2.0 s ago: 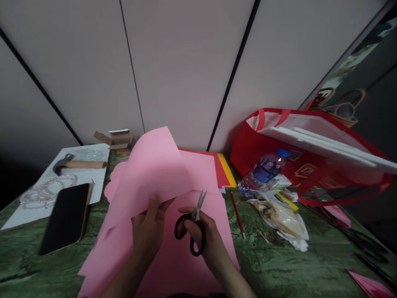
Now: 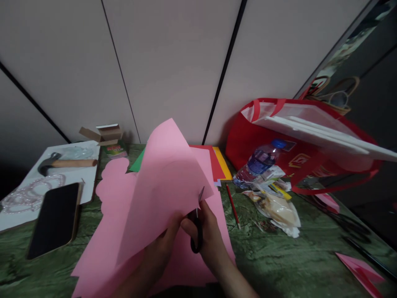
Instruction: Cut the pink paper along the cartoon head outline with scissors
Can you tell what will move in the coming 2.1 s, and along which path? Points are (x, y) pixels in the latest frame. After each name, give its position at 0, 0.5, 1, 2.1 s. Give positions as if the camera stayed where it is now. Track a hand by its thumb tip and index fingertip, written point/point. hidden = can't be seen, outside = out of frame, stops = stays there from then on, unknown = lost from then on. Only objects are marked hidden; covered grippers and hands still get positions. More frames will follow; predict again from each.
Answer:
left hand: (179, 211)/(177, 212) (179, 211)/(182, 209) (179, 211)/(182, 209) (181, 212)/(187, 228)
right hand: (179, 219)/(189, 208) (183, 218)/(189, 204) (183, 214)/(188, 212) (186, 212)/(191, 218)

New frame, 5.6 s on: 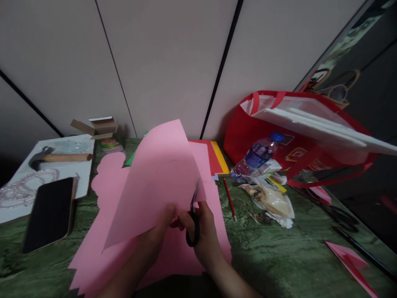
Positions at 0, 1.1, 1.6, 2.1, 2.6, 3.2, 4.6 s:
black-handled scissors: (193, 214) (190, 215) (189, 215) (186, 219) (191, 216) stops
left hand: (170, 205)/(178, 221) (163, 200)/(162, 205) (161, 199)/(158, 202) (164, 199)/(166, 208) (172, 202)/(169, 196) (175, 204)/(178, 221) (170, 200)/(171, 211)
right hand: (178, 209)/(184, 205) (177, 211)/(184, 211) (175, 211)/(184, 211) (174, 214)/(181, 211) (175, 215)/(186, 196) (176, 212)/(185, 200) (174, 212)/(184, 200)

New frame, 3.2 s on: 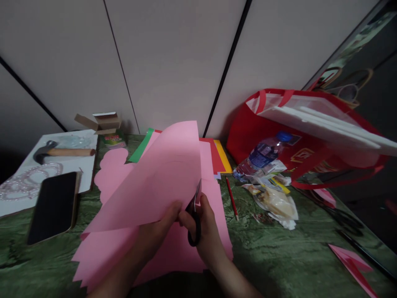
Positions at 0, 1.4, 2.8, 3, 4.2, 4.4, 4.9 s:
left hand: (178, 201)/(181, 218) (173, 197)/(174, 208) (169, 194)/(163, 197) unknown
right hand: (179, 209)/(188, 197) (177, 208)/(187, 198) (177, 211)/(186, 198) (177, 212)/(185, 198) (178, 212)/(191, 189) stops

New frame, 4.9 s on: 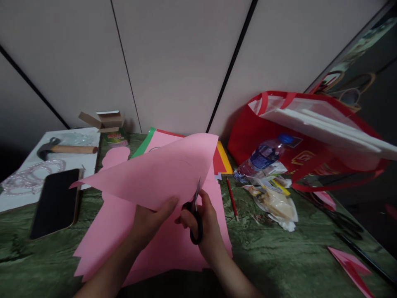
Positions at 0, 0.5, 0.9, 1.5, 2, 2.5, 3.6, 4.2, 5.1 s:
black-handled scissors: (195, 211) (195, 211) (194, 212) (190, 214) (192, 215) (192, 214) (192, 213) (192, 213) (187, 218)
left hand: (175, 197)/(175, 198) (173, 195)/(168, 202) (172, 194)/(167, 199) (172, 194)/(168, 200) (177, 196)/(175, 190) (179, 198)/(176, 197) (177, 198)/(174, 200) (173, 196)/(170, 196) (179, 199)/(178, 210)
right hand: (179, 208)/(191, 189) (180, 208)/(190, 190) (180, 209)/(190, 190) (176, 213)/(186, 192) (175, 216)/(188, 193) (175, 211)/(188, 194) (178, 210)/(188, 193) (177, 212)/(186, 193) (171, 213)/(178, 202)

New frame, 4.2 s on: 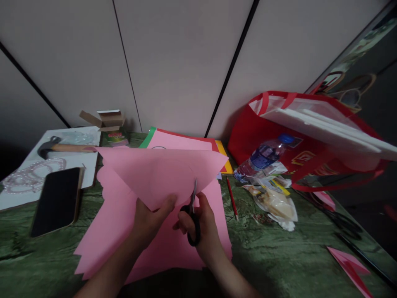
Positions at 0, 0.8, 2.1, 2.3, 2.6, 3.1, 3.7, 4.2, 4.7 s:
black-handled scissors: (192, 212) (187, 217) (188, 215) (188, 215) (189, 214) (188, 214) (184, 216) (187, 213) (188, 213)
left hand: (174, 194)/(171, 195) (179, 198)/(178, 209) unknown
right hand: (177, 210)/(187, 192) (172, 212)/(178, 200) (178, 205)/(178, 214) (192, 194)/(180, 206) (181, 203)/(178, 203) (172, 211)/(184, 200) (169, 217)/(179, 201) (169, 212)/(180, 209) (169, 211)/(180, 209)

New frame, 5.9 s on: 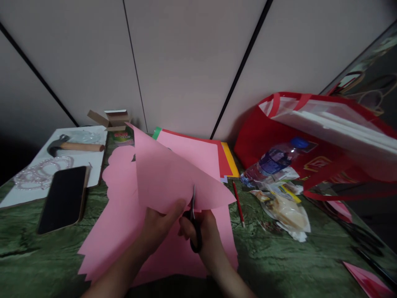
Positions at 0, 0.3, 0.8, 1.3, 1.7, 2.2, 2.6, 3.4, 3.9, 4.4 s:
pink paper sheet: (171, 178) (172, 178) (172, 177) (173, 178) (171, 177) (179, 181) stops
left hand: (186, 200)/(185, 219) (185, 200)/(185, 211) (183, 199)/(182, 206) (185, 199)/(185, 213) (183, 198)/(186, 209) (185, 204)/(185, 219) (185, 204)/(187, 212) (186, 205)/(187, 222) (187, 206)/(188, 225) (185, 207)/(180, 218)
right hand: (179, 217)/(185, 218) (180, 219)/(187, 232) (181, 219)/(183, 232) (180, 221)/(182, 230) (175, 221)/(180, 206) (178, 218)/(181, 216) (180, 218)/(184, 217) (178, 219)/(182, 218) (178, 218)/(184, 219) (182, 216)/(186, 223)

